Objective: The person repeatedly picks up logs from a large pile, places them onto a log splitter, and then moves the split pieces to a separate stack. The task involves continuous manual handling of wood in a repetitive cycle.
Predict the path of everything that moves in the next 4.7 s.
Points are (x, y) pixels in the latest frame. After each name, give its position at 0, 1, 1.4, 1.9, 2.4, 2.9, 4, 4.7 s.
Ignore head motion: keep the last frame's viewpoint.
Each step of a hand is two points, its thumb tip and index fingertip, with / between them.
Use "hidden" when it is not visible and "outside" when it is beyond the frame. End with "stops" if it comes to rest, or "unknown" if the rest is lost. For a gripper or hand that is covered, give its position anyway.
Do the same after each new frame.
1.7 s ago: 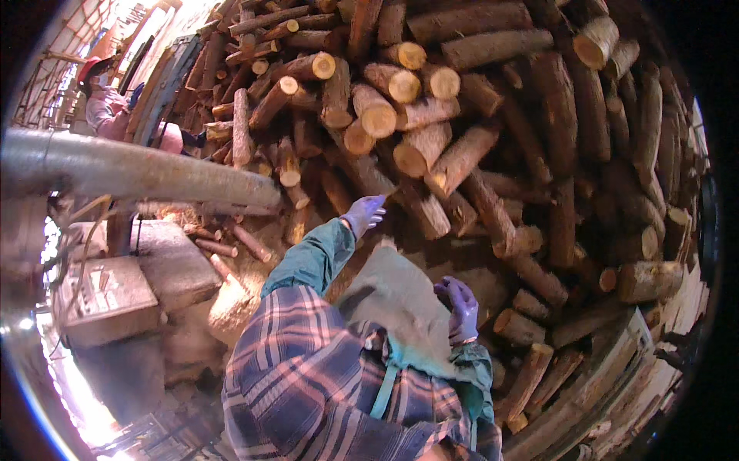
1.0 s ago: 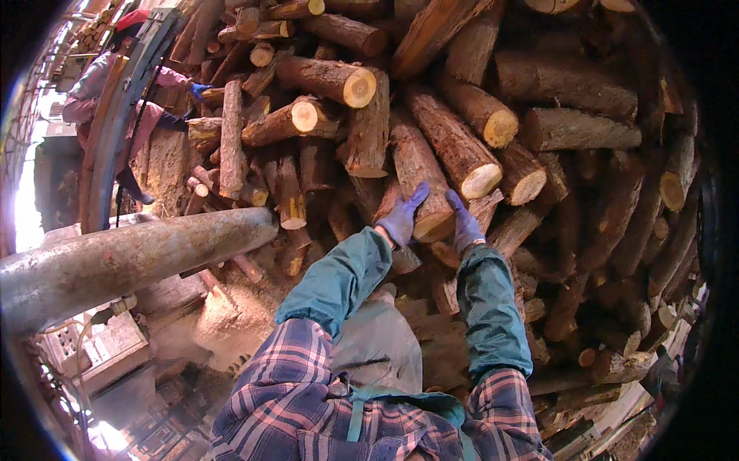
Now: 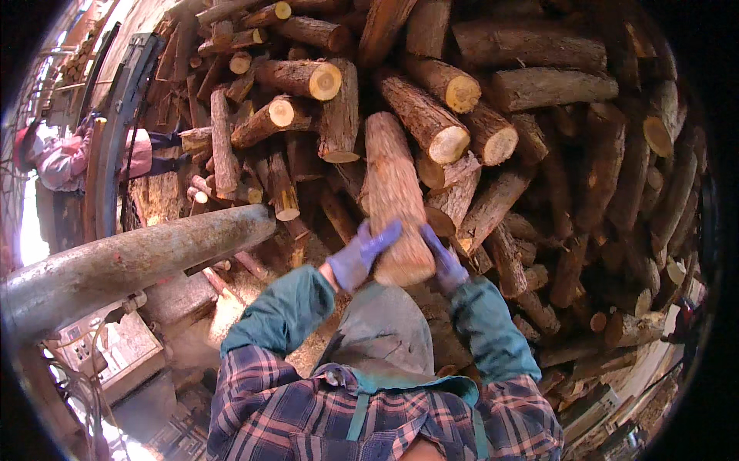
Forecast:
short thick log: (395, 196) (519, 397) outside outside outside hidden hidden hidden
reddish log with a chipped end: (494, 207) (494, 207) (494, 207) (494, 207) (494, 207) (487, 153) (506, 299) outside
left hand: (391, 219)/(405, 219) (523, 405)/(531, 385) outside (457, 349)/(461, 336) (446, 239)/(445, 231) (499, 151)/(485, 127) (495, 293)/(485, 270) outside
right hand: (427, 235)/(409, 227) (527, 433)/(534, 391) outside outside (498, 292)/(504, 278) (491, 161)/(479, 162) (520, 291)/(495, 273) outside

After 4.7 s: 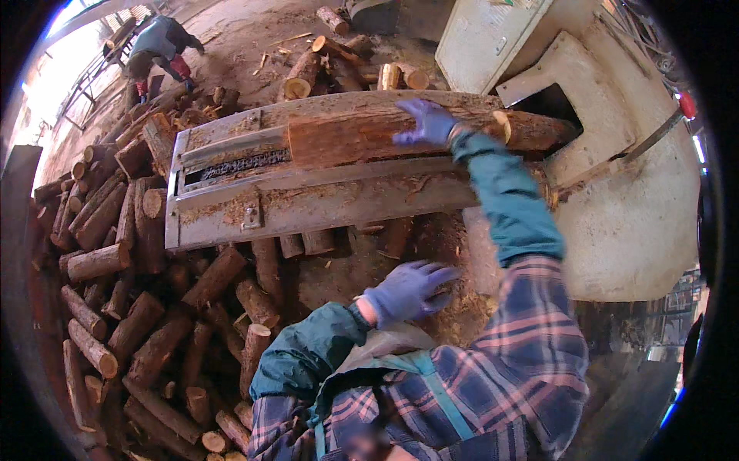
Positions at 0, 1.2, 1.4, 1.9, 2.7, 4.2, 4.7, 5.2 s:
slender rough brown log: (254, 360) (254, 360) (254, 360) (270, 344) (272, 405) (303, 156) hidden hidden
reddish log with peeling bark: (234, 430) (234, 430) (234, 430) (234, 430) (234, 430) (234, 430) (234, 430) (219, 409)
left hand: (445, 299)/(458, 270) (254, 449)/(256, 449) (265, 447)/(266, 443) (268, 382)/(274, 377) (263, 414)/(274, 408) (293, 326)/(289, 320) (245, 429)/(244, 427) (242, 422)/(241, 415)
right hand: (394, 141)/(389, 99) (234, 413)/(242, 407) (237, 395)/(238, 383) (258, 305)/(266, 304) (262, 395)/(276, 402) (281, 182)/(271, 163) (233, 376)/(242, 376) (198, 387)/(206, 392)

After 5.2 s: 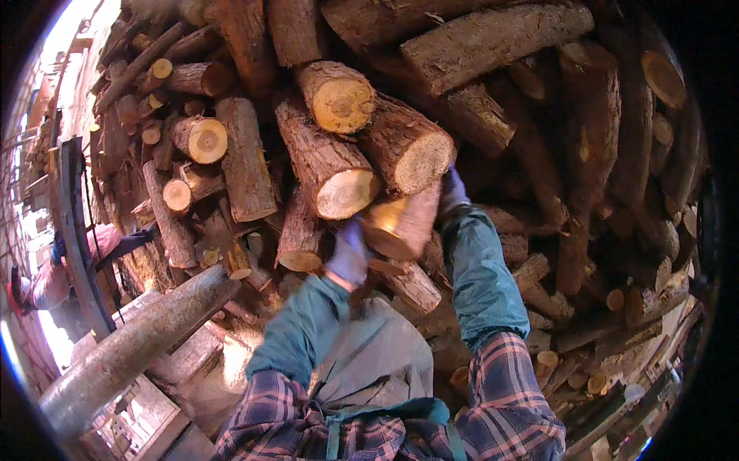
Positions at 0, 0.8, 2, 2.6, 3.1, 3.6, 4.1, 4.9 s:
reddish log with peeling bark: (404, 219) (450, 365) outside hidden hidden hidden hidden hidden
long log with furrowed red bark: (323, 159) (323, 159) (323, 159) (323, 159) (316, 159) (373, 316) (511, 422) (567, 459)
left hand: (353, 219)/(363, 210) (438, 373)/(435, 361) (458, 440)/(462, 428) (369, 261)/(361, 246) (318, 166)/(320, 161) (373, 356)/(379, 324) (464, 444)/(472, 416) outside
right hand: (448, 157)/(428, 154) (455, 337)/(433, 331) outside (452, 295)/(450, 273) (357, 167)/(350, 169) (398, 283)/(385, 270) (519, 404)/(519, 387) (553, 459)/(570, 460)

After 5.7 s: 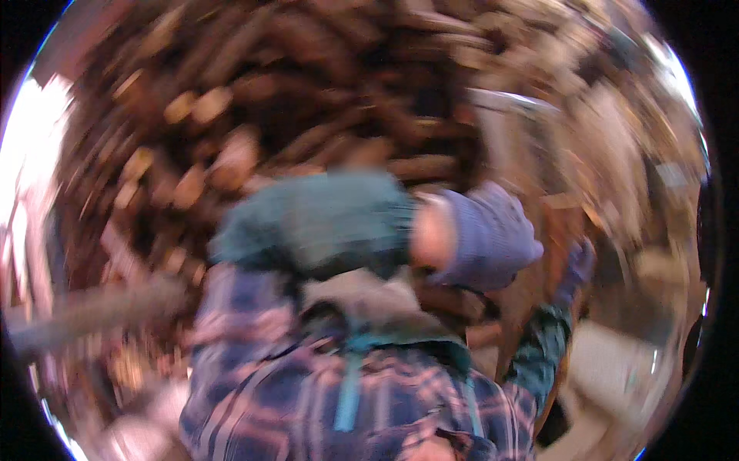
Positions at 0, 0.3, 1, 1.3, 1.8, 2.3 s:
long log with furrowed red bark: (560, 248) (556, 270) hidden hidden hidden hidden
long log with pale flaky bark: (257, 201) (257, 201) (257, 201) (260, 203) (266, 215) (360, 210)
left hand: (505, 260)/(507, 251) (354, 277)/(350, 266) (273, 225)/(270, 230) (253, 199)/(258, 202) (265, 214)/(270, 216) (362, 241)/(349, 220)
right hand: (570, 245)/(577, 232) (434, 207)/(430, 199) (275, 219)/(281, 203) (259, 198)/(259, 197) (269, 208)/(281, 220) (368, 202)/(368, 203)

